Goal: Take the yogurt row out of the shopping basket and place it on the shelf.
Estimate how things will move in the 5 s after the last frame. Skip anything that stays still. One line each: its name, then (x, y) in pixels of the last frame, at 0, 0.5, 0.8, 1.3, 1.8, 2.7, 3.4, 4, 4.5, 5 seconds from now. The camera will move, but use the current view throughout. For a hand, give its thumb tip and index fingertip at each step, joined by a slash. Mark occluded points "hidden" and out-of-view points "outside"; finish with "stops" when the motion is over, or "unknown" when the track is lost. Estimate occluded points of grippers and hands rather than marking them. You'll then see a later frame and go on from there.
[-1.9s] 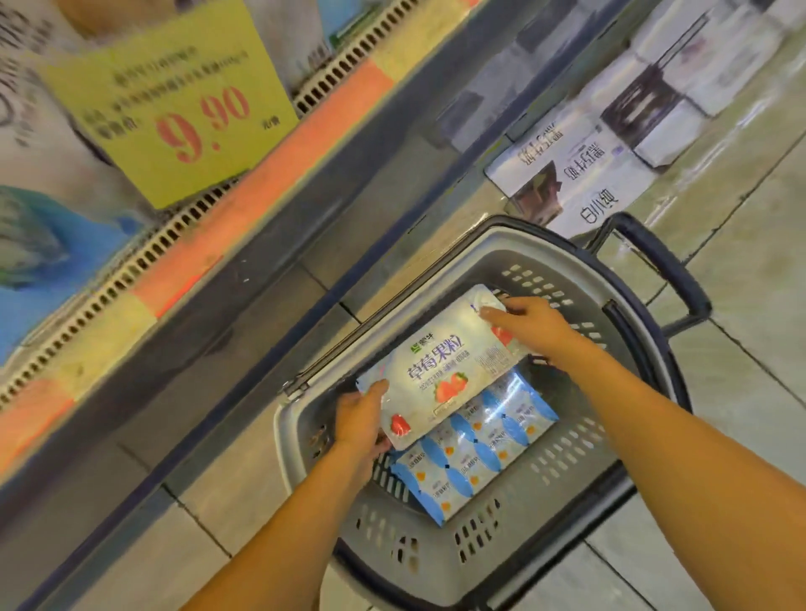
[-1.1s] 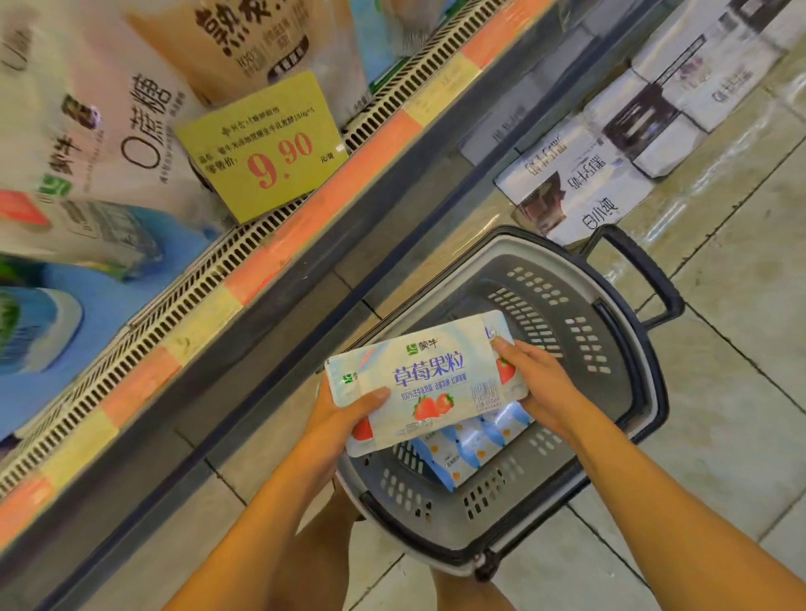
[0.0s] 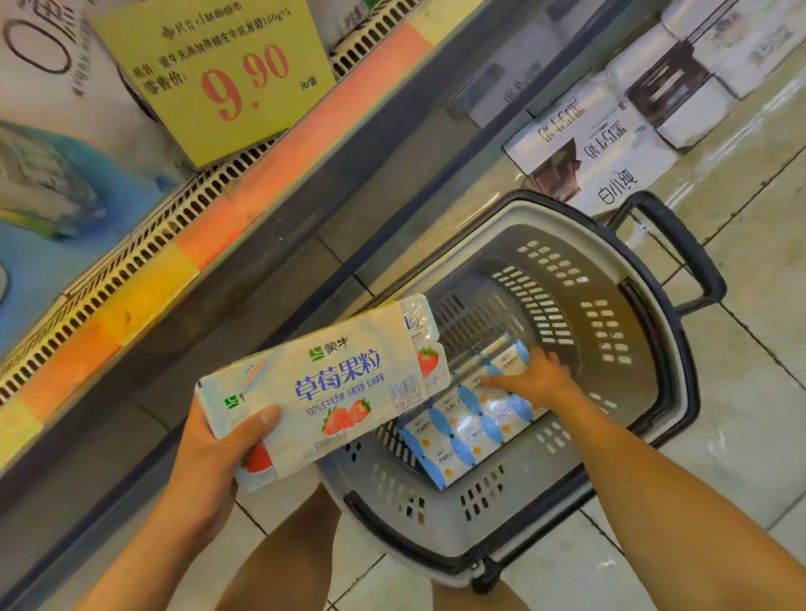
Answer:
white strawberry yogurt multipack: (327, 391) (323, 391) (322, 394) (344, 395) (345, 396) hidden hidden hidden hidden hidden
blue and white yogurt multipack: (472, 411) (466, 428) (471, 425) (477, 441) (484, 432) hidden hidden hidden hidden hidden
left hand: (283, 414)/(259, 369) (273, 422)/(255, 373) (274, 422)/(254, 375) (295, 422)/(277, 380) (292, 425)/(268, 382) unknown
right hand: (483, 379)/(531, 351) (460, 405)/(458, 356) (483, 427)/(463, 364) (477, 439)/(475, 379) (511, 447)/(489, 397) unknown

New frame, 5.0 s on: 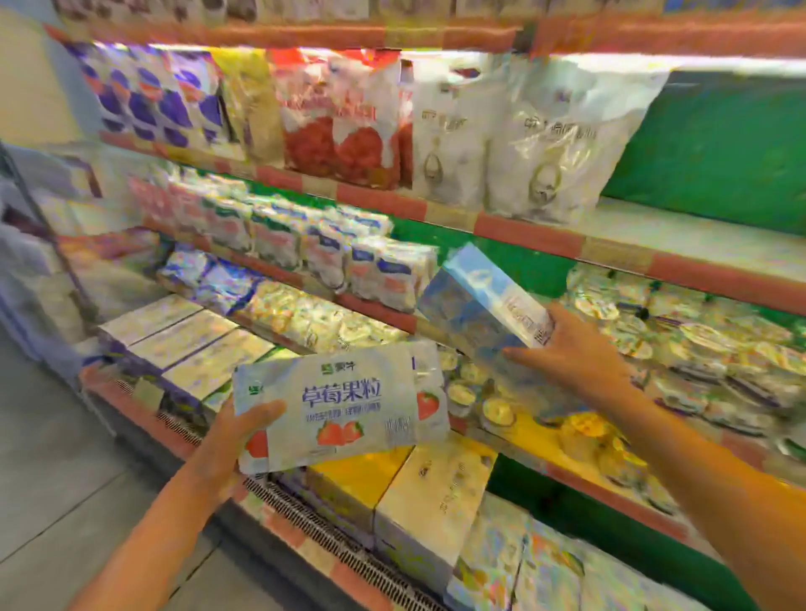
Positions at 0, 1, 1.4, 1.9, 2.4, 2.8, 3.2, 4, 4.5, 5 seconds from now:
white strawberry yogurt multipack: (340, 404) (350, 337) (362, 334) (375, 330) (374, 333) (380, 334) (414, 326) (690, 219) (721, 204) (703, 217)
blue and white yogurt multipack: (506, 333) (491, 293) (495, 288) (501, 281) (501, 276) (498, 271) (510, 276) stops
left hand: (285, 403)/(294, 372) (308, 319)/(316, 311) (320, 315)/(333, 302) (336, 312)/(346, 300) (335, 315)/(345, 302) (340, 314)/(350, 302) (367, 298)/(379, 287) (627, 202)/(612, 182) (692, 184)/(672, 163) (683, 211)/(659, 186)
right hand: (504, 351)/(533, 330) (489, 297)/(506, 271) (500, 307)/(507, 267) (509, 299)/(511, 263) (519, 285)/(517, 256) (500, 291)/(501, 260) (475, 299)/(471, 303) (768, 245)/(788, 228) (793, 230)/outside (775, 243)/outside

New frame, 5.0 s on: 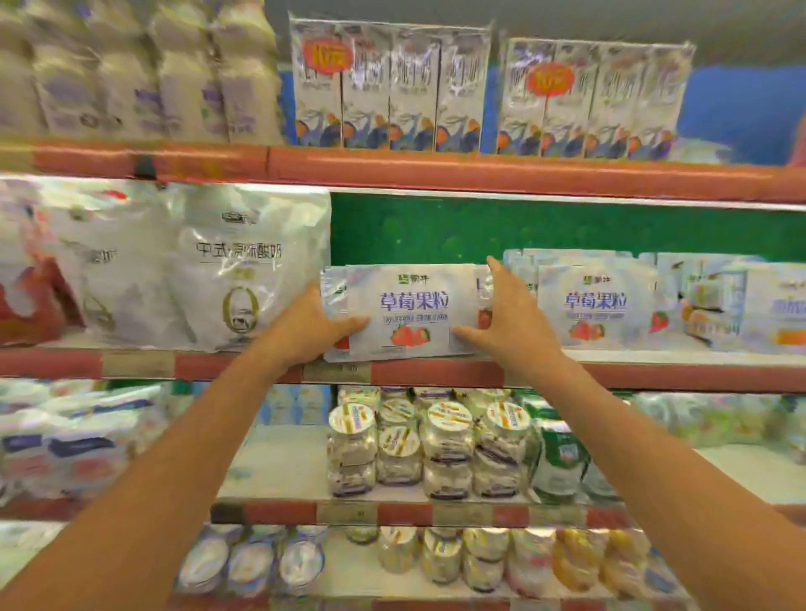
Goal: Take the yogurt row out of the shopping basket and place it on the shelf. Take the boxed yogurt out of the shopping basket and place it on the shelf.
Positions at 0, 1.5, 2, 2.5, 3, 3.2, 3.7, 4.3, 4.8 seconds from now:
white strawberry yogurt multipack: (408, 310) (410, 278) (412, 280) (412, 280) hidden hidden hidden hidden hidden
left hand: (372, 321)/(355, 294) (378, 342)/(368, 345) (360, 416)/(359, 375) outside outside unknown
right hand: (454, 332)/(493, 260) (426, 300)/(423, 246) (398, 366)/(402, 349) outside unknown

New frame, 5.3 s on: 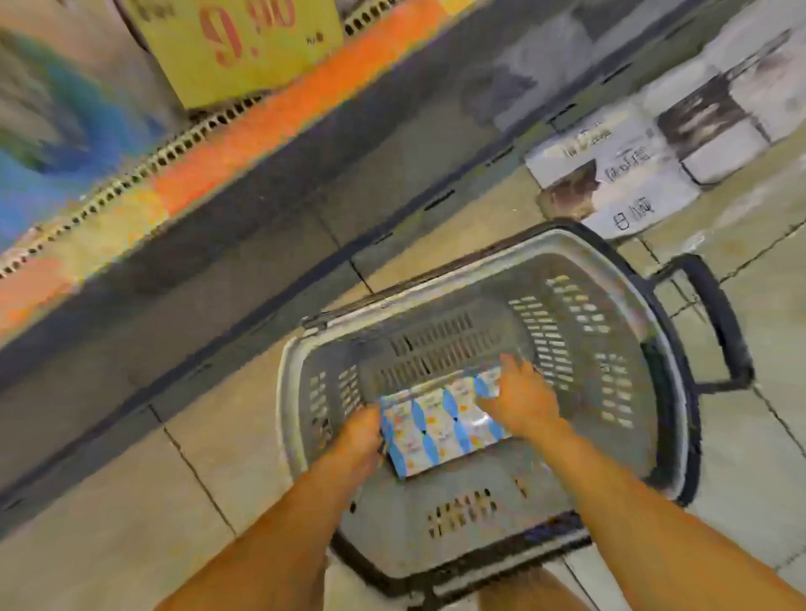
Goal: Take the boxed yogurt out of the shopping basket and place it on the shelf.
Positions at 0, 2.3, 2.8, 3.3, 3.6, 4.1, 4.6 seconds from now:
blue and white yogurt multipack: (451, 420) (277, 443) (301, 438) (296, 436) (232, 475) hidden hidden
blue and white yogurt multipack: hidden (444, 411) (426, 398) (419, 411) (484, 432) hidden hidden
left hand: (391, 411)/(403, 421) (211, 452)/(202, 408) (249, 439)/(227, 397) (240, 449)/(215, 417) (136, 498)/(111, 451) unknown
right hand: (475, 400)/(501, 358) (470, 360)/(476, 374) (445, 359)/(458, 354) (422, 408)/(450, 378) (490, 421)/(564, 381) unknown

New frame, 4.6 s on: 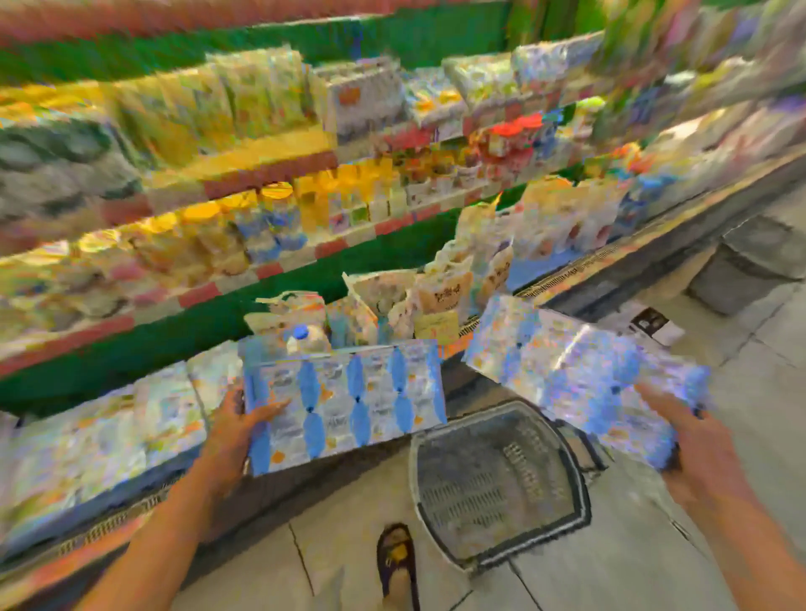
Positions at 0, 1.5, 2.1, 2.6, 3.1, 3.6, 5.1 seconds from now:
blue and white yogurt multipack: (345, 404) outside outside outside outside outside outside
blue and white yogurt multipack: (582, 378) outside outside outside outside outside outside
left hand: (293, 409)/(275, 381) outside outside outside outside outside outside
right hand: (642, 386)/(641, 379) outside outside outside outside outside outside

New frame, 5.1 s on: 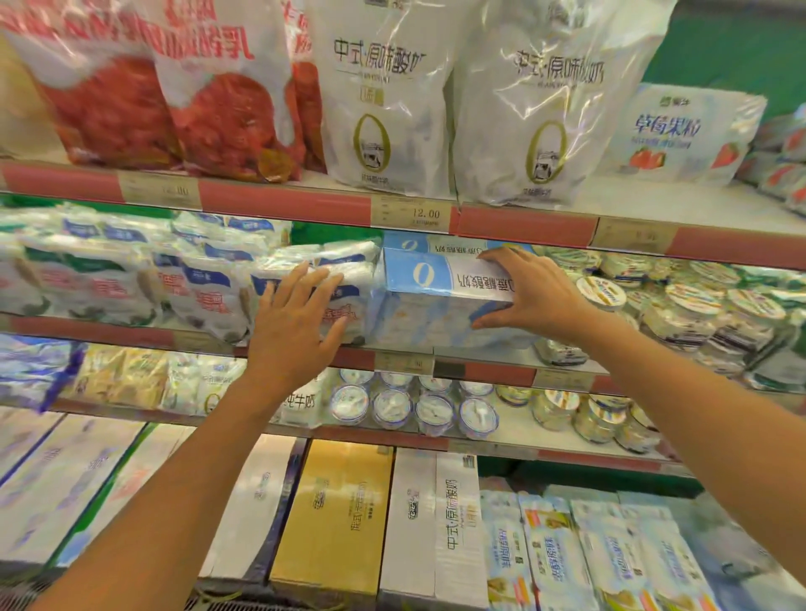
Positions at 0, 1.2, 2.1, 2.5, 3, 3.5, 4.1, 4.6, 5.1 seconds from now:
left hand: (342, 319)/(333, 278) (333, 322)/(328, 274) (426, 306)/(432, 252) (425, 304)/(431, 250) (422, 299)/(431, 251) (506, 275)/(525, 252) (680, 181)/(681, 141) (666, 179)/(650, 153) outside/(750, 169)
right hand: (470, 324)/(482, 257) (452, 315)/(466, 259) (472, 312)/(484, 256) (471, 310)/(484, 256) (484, 320)/(486, 255) (585, 265)/(582, 262) (714, 166)/(722, 148) (697, 189)/(697, 153) outside

